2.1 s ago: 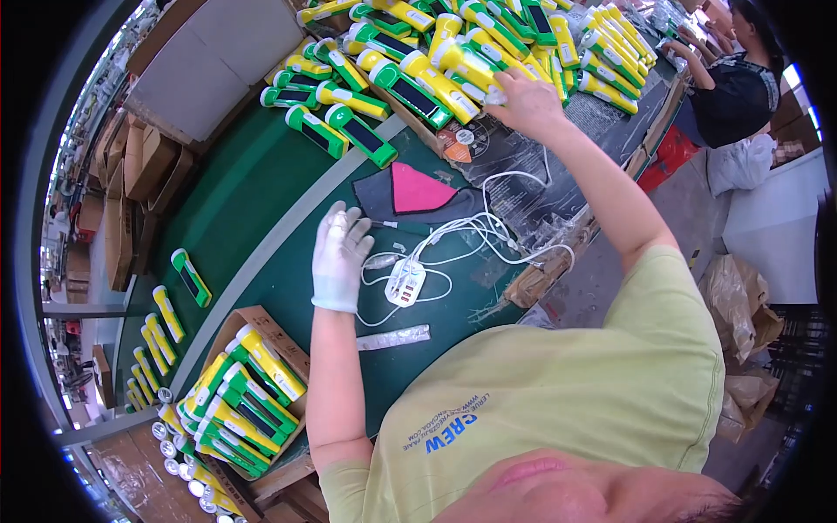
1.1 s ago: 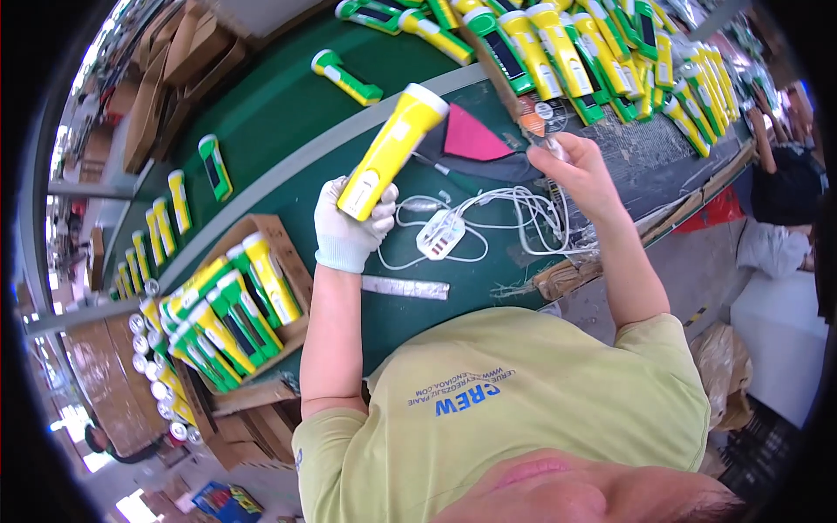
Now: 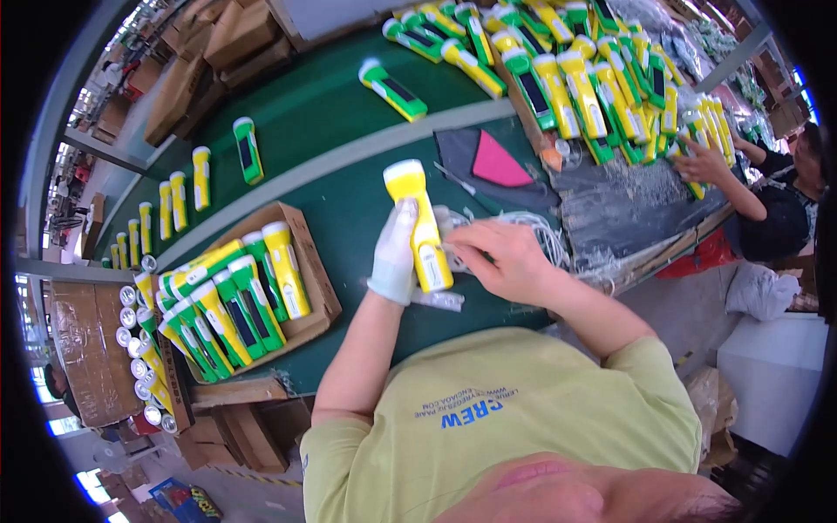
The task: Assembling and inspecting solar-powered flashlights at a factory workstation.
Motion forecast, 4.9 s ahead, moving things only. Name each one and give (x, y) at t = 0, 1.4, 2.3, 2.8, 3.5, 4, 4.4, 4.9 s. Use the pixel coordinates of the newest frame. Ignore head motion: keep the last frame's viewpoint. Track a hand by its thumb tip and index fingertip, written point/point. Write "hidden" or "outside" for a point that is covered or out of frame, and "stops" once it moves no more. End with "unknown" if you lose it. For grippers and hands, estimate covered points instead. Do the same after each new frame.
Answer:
yellow and green solar flashlight: (420, 226) (441, 242) (431, 237) (428, 235) (495, 208) (488, 226) (457, 241) (401, 248)
white charging cable: (543, 235) (504, 211) (547, 245) (541, 238) (567, 243) (545, 241) (539, 244) (531, 250)
left hand: (408, 199)/(427, 198) (416, 197)/(460, 211) (391, 202)/(437, 195) (395, 202)/(439, 213) (498, 205)/(507, 190) (492, 223)/(497, 203) (441, 204)/(474, 211) (351, 208)/(420, 213)
right hand: (467, 245)/(457, 235) (476, 212)/(470, 208) (467, 285)/(481, 237) (446, 303)/(453, 246) (503, 259)/(487, 247) (529, 229)/(484, 254) (486, 267)/(452, 289) (488, 204)/(498, 194)

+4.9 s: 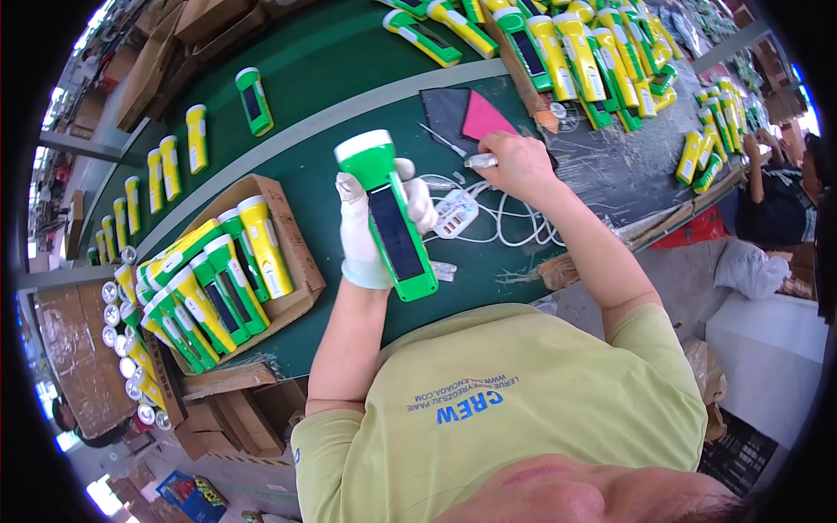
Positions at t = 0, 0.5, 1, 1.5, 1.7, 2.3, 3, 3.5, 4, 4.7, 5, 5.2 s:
yellow and green solar flashlight: (388, 218) (382, 201) (683, 106) (668, 149) (671, 152) (681, 133) stops
yellow and green solar flashlight: (422, 38) (422, 38) (422, 38) (422, 38) (422, 38) (493, 28) (549, 196) (444, 256) (366, 172) (389, 165) (396, 181) (431, 188)
white charging cable: (526, 216) (521, 212) (607, 167) (589, 197) (584, 202) (598, 213) (559, 237) (529, 242) (532, 209) (521, 188) (528, 212) (513, 249)
left hand: (331, 176)/(408, 178) (332, 159)/(393, 167) (460, 165)/(458, 130) (417, 105)/(416, 103) (393, 66)/(389, 72) (410, 18)/(406, 27) (481, 207)/(523, 164) (393, 196)/(407, 206) (362, 148)/(392, 150) (412, 132)/(420, 125) (407, 127)/(428, 133) (399, 149)/(439, 145)
right hand: (479, 167)/(490, 157) (486, 148)/(498, 144) (630, 141)/(624, 129) (667, 174)/(678, 174) (674, 177)/(686, 171) (682, 159)/(690, 154) (544, 208)/(548, 155) (490, 190)/(477, 147) (520, 144)/(503, 130) (450, 242)/(443, 241) (449, 286)/(437, 285) (467, 198)/(456, 198)

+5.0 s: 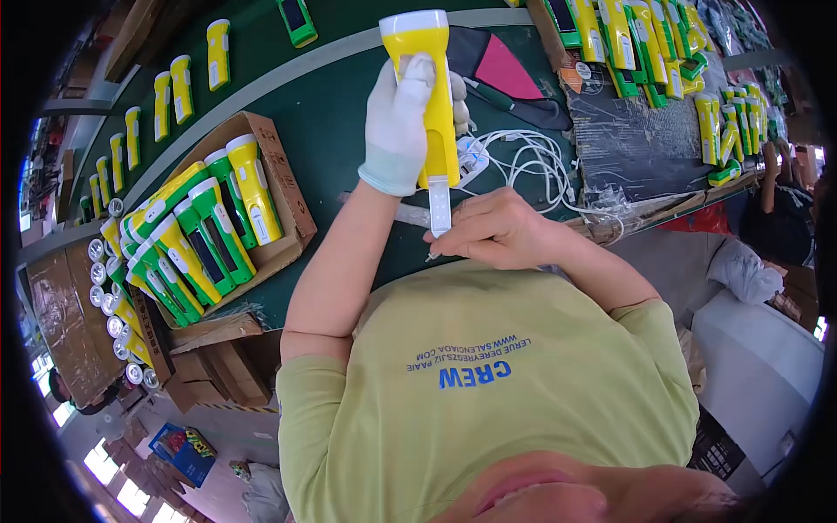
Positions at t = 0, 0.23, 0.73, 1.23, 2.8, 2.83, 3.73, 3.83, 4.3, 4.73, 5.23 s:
yellow and green solar flashlight: (425, 102) (447, 123) (432, 149) (441, 168) (393, 134) (395, 137) (696, 138) (704, 139) (699, 149) stops
yellow and green solar flashlight: (296, 17) (296, 17) (296, 17) (296, 17) (296, 17) (296, 17) (296, 17) outside (449, 30) (471, 136) (393, 147)
white charging cable: (547, 170) (528, 208) (523, 201) (522, 202) (550, 152) (555, 158) (608, 156) (614, 156) (578, 165) (544, 202) (552, 185)
left hand: (422, 60)/(445, 70) (410, 84)/(455, 85) (401, 99)/(451, 108) (418, 110)/(458, 125) (368, 93)/(392, 97) (382, 93)/(397, 97) (385, 20)/(373, 15) (374, 9)/outside (360, 49)/(392, 43) (446, 165)/(445, 115) (379, 108)/(410, 111)
right hand: (452, 241)/(439, 239) (483, 146)/(470, 144) (484, 124)/(476, 117) (485, 136)/(478, 129) (484, 176)/(506, 158) (470, 190)/(489, 166) (694, 158)/(709, 158) (695, 155)/(705, 151) (578, 108)/(569, 99) (500, 132)/(493, 104) (523, 118)/(511, 107)

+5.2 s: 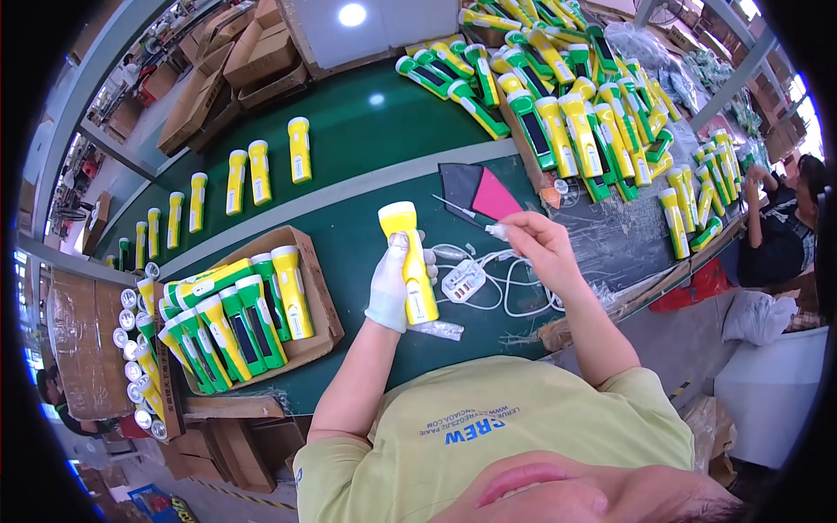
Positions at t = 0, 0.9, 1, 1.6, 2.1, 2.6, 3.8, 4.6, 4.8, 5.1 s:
yellow and green solar flashlight: (409, 263) (414, 235) (437, 233) (440, 260) (437, 261) (446, 259) (474, 254) (640, 168) (649, 183) (663, 205)
white charging cable: (534, 285) (524, 273) (528, 268) (507, 300) (501, 297) (485, 293) (543, 283) (583, 242) (594, 249) (595, 259)
left hand: (399, 232)/(422, 235) (424, 205)/(439, 203) (426, 215)/(450, 215) (408, 231)/(443, 231) (419, 245)/(436, 236) (428, 254)/(435, 239) (464, 249)/(449, 200) (395, 239)/(400, 210) (294, 260)/(280, 241) (305, 304)/(278, 269)
right hand: (507, 235)/(497, 228) (452, 329)/(443, 323) (455, 299)/(447, 294) (469, 241)/(465, 236) (474, 248)/(470, 244) (477, 252)/(473, 247) (489, 209)/(493, 209) (610, 191)/(603, 191) (645, 218)/(651, 219) (650, 215)/(658, 216)

